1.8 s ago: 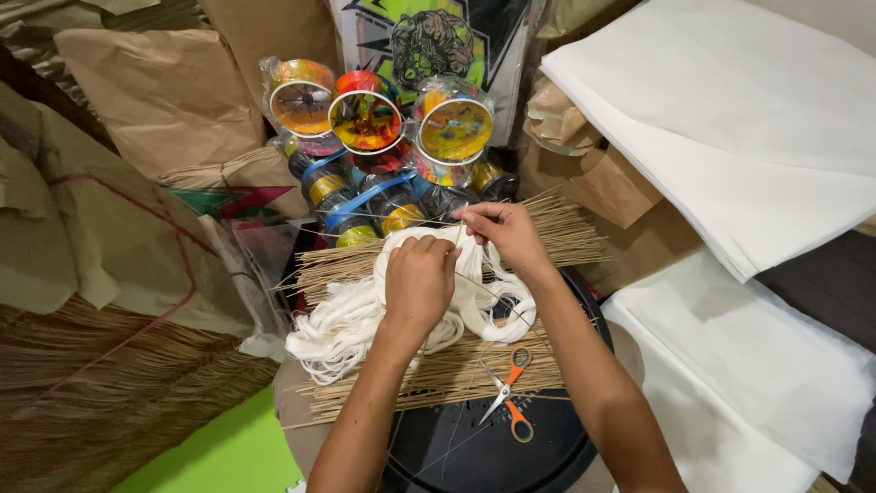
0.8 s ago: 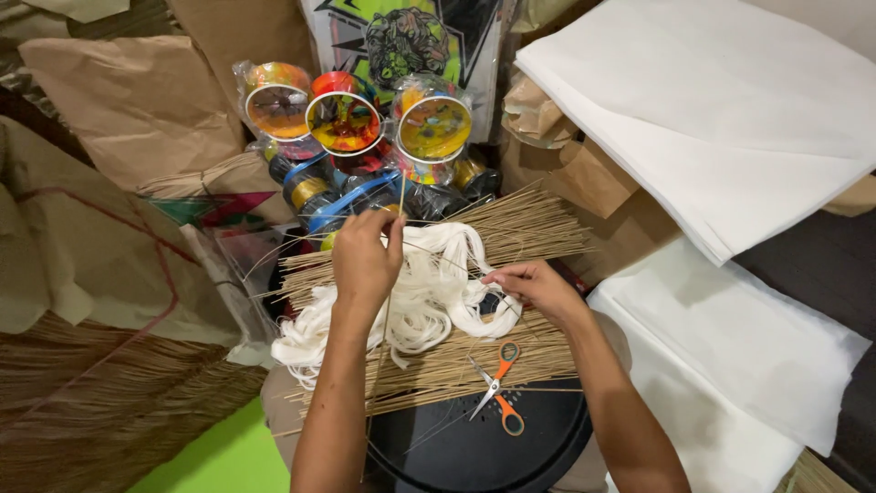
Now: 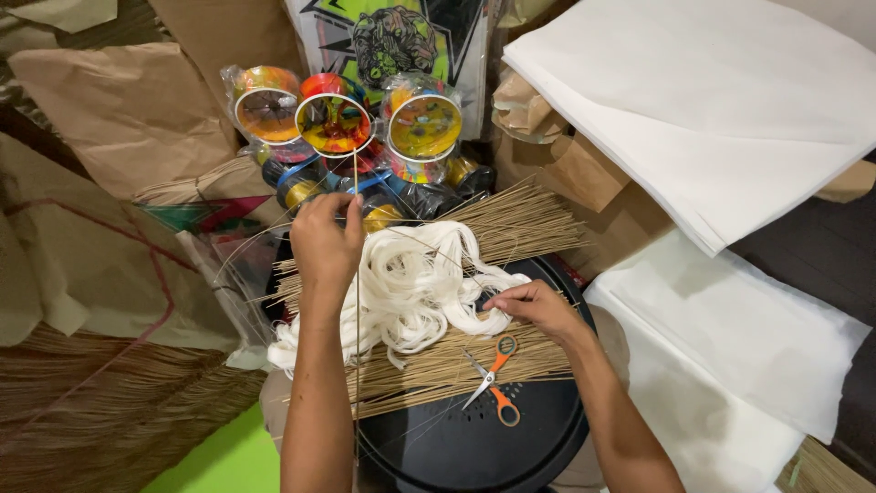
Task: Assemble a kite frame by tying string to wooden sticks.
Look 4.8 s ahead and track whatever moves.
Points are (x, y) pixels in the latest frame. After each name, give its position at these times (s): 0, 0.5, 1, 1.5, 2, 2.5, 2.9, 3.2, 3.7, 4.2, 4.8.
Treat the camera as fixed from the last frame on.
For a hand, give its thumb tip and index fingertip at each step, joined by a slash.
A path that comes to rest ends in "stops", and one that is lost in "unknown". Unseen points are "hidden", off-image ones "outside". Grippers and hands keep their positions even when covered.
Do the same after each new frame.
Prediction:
thin wooden stick kite frame with string: (357, 222) (346, 227) (346, 204) (347, 174) (406, 171) (414, 130) (343, 111) (265, 138) (253, 87) (223, 130) (208, 115)
orange-handled scissors: (490, 378) (490, 378) (490, 378) (490, 378) (490, 378) (490, 378) (490, 378) (490, 378) (490, 378) (405, 322) (437, 335)
left hand: (359, 201)/(356, 204) (459, 272)/(460, 276) (458, 262)/(463, 249) (395, 236)/(345, 196) (421, 228)/(415, 192) (430, 201)/(425, 158) (367, 195)/(355, 142) (309, 212)/(288, 166) (306, 170)/(287, 123) (277, 194)/(250, 153) (284, 183)/(245, 139)
right hand: (494, 306)/(486, 305) (491, 290)/(486, 287) (519, 256)/(512, 259) (535, 231)/(524, 232) (601, 219)/(592, 215) (633, 213)/(621, 209) (613, 201)/(589, 201) (575, 220)/(562, 201) (428, 320)/(437, 292) (419, 344)/(419, 323) (455, 331)/(460, 302)

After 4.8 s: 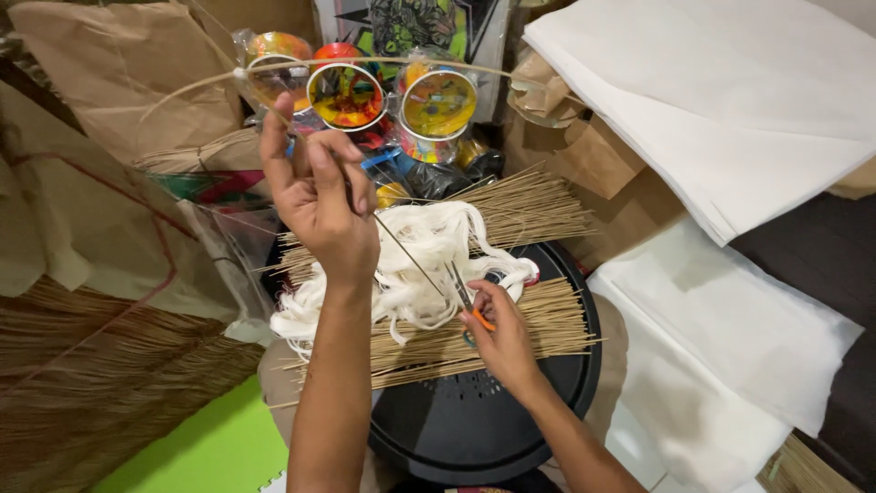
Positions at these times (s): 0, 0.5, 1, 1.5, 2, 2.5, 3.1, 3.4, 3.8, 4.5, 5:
thin wooden stick kite frame with string: (239, 73) (340, 9) (419, 24) (391, 44) (438, 24) (407, 18) (382, 27) (376, 22) (378, 27) (432, 17) (443, 22)
orange-handled scissors: (469, 307) (486, 305) (468, 307) (468, 298) (489, 295) (490, 285) (487, 285) (489, 287) (506, 288) (517, 287) (525, 280)
left hand: (311, 149)/(274, 101) (379, 133)/(352, 69) (429, 155)/(420, 89) (419, 137)/(403, 87) (452, 147)/(467, 112) (442, 171)/(467, 153) (422, 170)/(443, 155) (420, 166)/(441, 151) (428, 170)/(448, 156) (490, 250)/(492, 235) (484, 247)/(493, 237)
right hand: (463, 315)/(470, 287) (473, 315)/(459, 286) (466, 312)/(464, 298) (481, 307)/(482, 299) (455, 288)/(452, 281) (468, 305)/(469, 292) (478, 299)/(474, 292) (477, 301)/(476, 293) (493, 298)/(504, 276) (502, 289)/(515, 266) (519, 289)/(531, 266)

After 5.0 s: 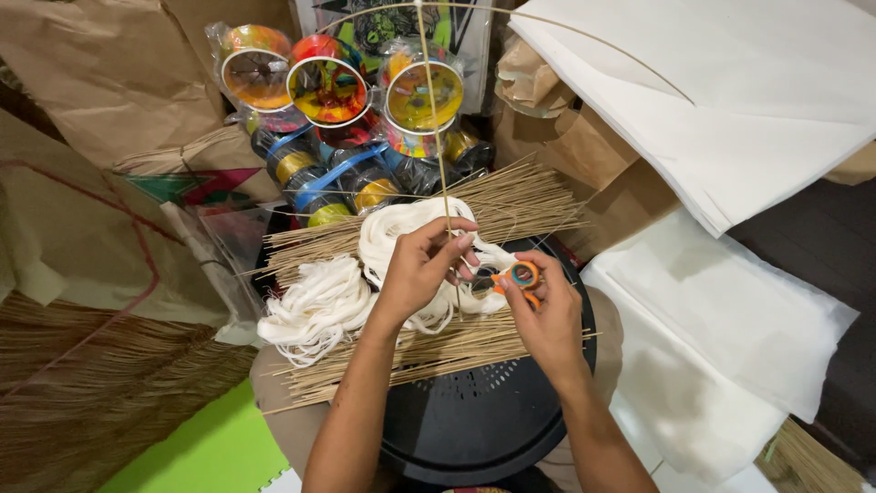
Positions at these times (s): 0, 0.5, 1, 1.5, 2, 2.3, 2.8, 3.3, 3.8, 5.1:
thin wooden stick kite frame with string: (418, 4) (407, 28) (408, 31) (430, 53) (467, 106) (451, 101) (460, 102) (457, 70) (416, 28) (398, 26)
orange-handled scissors: (498, 279) (497, 285) (501, 292) (500, 290) (496, 285) (500, 287) (524, 289) (530, 275) (536, 277) (525, 286)
left hand: (470, 239)/(478, 229) (465, 239)/(475, 239) (465, 242)/(474, 244) (473, 261)/(479, 254) (457, 288)/(460, 280) (453, 286)/(453, 278) (451, 283)/(450, 277) (453, 254)/(459, 262) (464, 255)/(467, 259) (457, 248)/(461, 254)
right hand: (506, 281)/(519, 257) (507, 285)/(517, 261) (518, 289)/(524, 265) (511, 290)/(518, 259) (509, 282)/(514, 254) (514, 285)/(519, 257) (542, 289)/(547, 261) (545, 283)/(552, 257) (555, 288)/(570, 257) (561, 287)/(571, 281)

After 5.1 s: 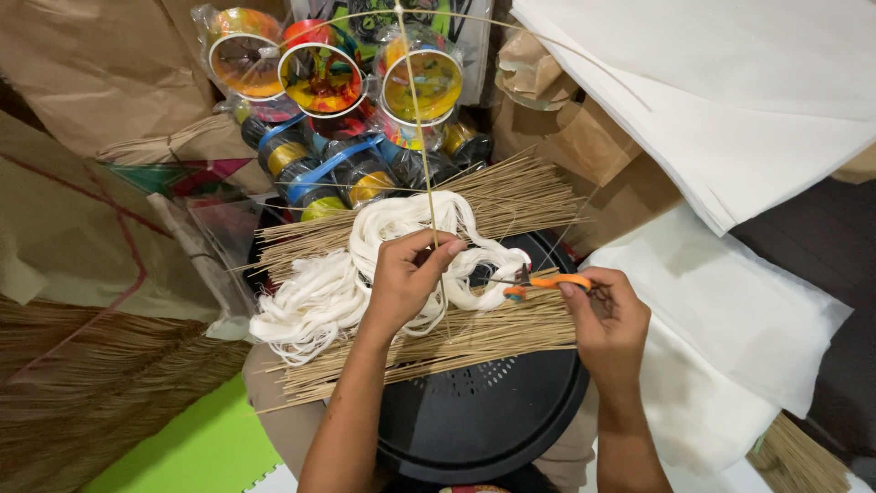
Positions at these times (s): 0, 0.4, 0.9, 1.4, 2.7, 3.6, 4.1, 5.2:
thin wooden stick kite frame with string: (398, 10) (415, 20) (426, 21) (368, 2) outside (405, 44) (351, 20) (397, 143)
orange-handled scissors: (530, 283) (530, 259) (524, 251) (552, 296) (498, 350) stops
left hand: (457, 243)/(462, 249) (462, 246)/(466, 252) (464, 250)/(469, 254) (442, 220)/(447, 227) (417, 184)/(426, 186) (447, 290)/(450, 295) (425, 241)/(427, 244) (406, 152)/(410, 147)
right hand: (563, 283)/(574, 277) (575, 270)/(585, 276) (572, 265)/(584, 276) (603, 285)/(615, 290) (512, 307)/(511, 287) (454, 101)/(426, 76) (617, 175)/(622, 170) (398, 232)/(394, 234)

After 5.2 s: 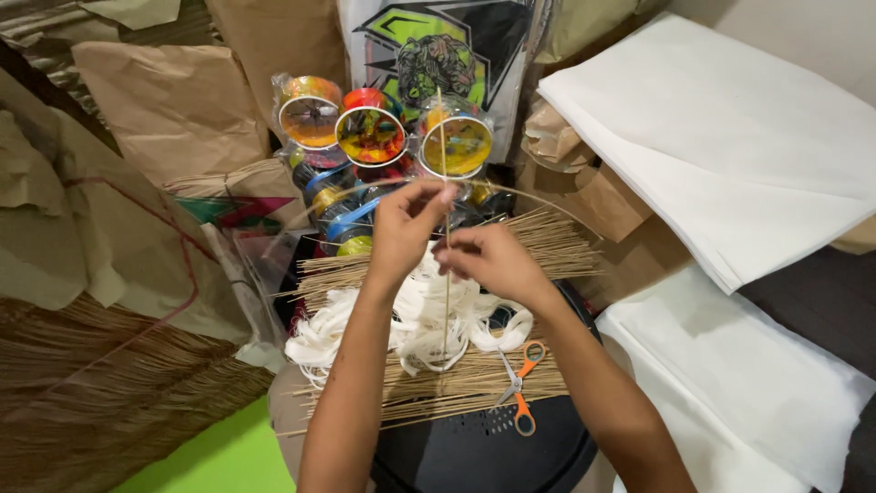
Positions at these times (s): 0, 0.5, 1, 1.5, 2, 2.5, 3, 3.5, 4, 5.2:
thin wooden stick kite frame with string: (446, 185) (450, 208) (430, 194) (396, 186) (394, 187) (398, 182) (391, 188) stops
left hand: (453, 192)/(456, 189) (456, 220)/(459, 216) (436, 206)/(436, 200) (405, 196)/(406, 192) (403, 196)/(405, 194) (408, 200)/(387, 191) (547, 250)/(540, 231) (564, 234)/(561, 232) (560, 234)/(556, 234) (555, 236)/(552, 237)
right hand: (440, 259)/(437, 261) (443, 156)/(423, 117) (494, 172)/(486, 168) (558, 215)/(550, 215) (588, 234)/(581, 234) (589, 238)/(585, 238) (584, 239)/(583, 236) (592, 245)/(583, 243) (581, 251)/(575, 243) (587, 256)/(586, 249)

